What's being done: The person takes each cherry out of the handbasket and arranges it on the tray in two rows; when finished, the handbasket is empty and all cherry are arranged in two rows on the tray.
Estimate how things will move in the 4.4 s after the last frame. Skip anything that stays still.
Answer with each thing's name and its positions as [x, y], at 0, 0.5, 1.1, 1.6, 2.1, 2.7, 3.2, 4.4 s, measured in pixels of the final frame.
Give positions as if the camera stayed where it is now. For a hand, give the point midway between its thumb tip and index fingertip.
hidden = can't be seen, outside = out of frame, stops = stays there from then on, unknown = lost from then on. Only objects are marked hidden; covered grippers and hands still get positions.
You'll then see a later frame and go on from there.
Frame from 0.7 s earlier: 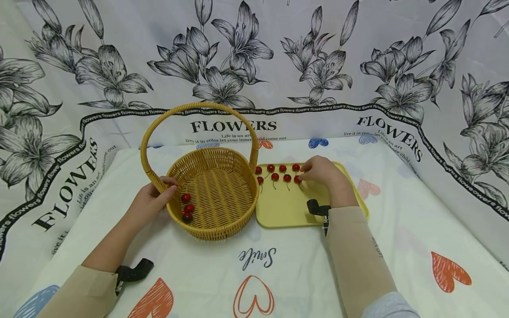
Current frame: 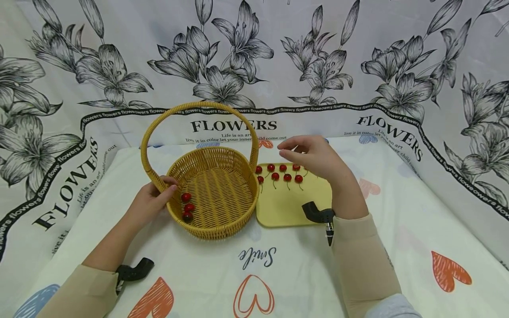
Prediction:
red cherry: [189, 208] [189, 208] [197, 204] [205, 201] [256, 173] [291, 159] [310, 171] [310, 176]
right hand: [274, 153] [211, 194] [182, 222] [203, 209] [247, 176] [285, 158] [305, 171] [303, 157]

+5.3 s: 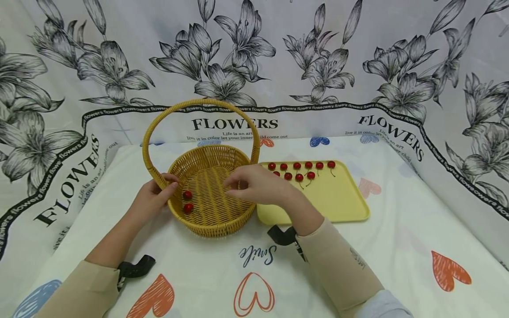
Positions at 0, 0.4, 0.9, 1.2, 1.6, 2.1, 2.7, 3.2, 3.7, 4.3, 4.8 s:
red cherry: [188, 208] [188, 208] [189, 212] [192, 213] [208, 198] [249, 170] [308, 154] [323, 173] stops
right hand: [219, 193] [184, 206] [183, 216] [183, 221] [201, 203] [242, 172] [302, 155] [318, 173] [318, 168] [291, 153] [255, 169]

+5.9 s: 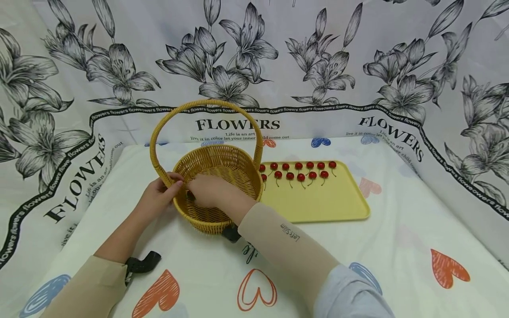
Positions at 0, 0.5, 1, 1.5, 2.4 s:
red cherry: [191, 194] [198, 193] [206, 193] [257, 169] [335, 162]
right hand: [186, 199] [188, 196] [200, 197] [251, 171] [331, 162]

